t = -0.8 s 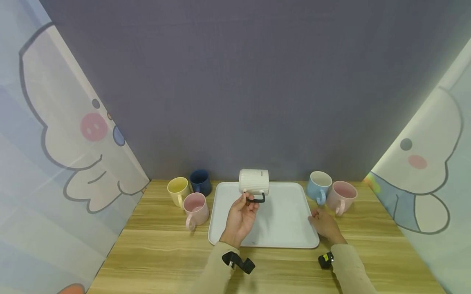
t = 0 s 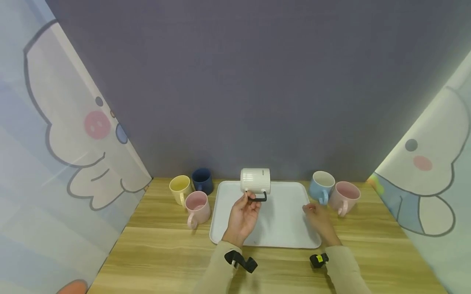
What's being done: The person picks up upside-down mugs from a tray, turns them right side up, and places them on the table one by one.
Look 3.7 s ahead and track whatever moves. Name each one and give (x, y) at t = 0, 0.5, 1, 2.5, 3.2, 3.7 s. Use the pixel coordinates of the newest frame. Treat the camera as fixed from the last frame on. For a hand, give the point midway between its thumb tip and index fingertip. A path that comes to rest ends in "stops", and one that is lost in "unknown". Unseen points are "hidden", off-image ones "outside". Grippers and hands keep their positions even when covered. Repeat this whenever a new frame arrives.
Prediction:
white mug with black handle: (255, 181) (257, 180) (261, 182) (293, 191) (328, 206) (330, 213)
left hand: (247, 197) (249, 196) (254, 199) (221, 223) (209, 230) (209, 231)
right hand: (308, 211) (280, 200) (274, 198) (297, 212) (333, 225) (341, 233)

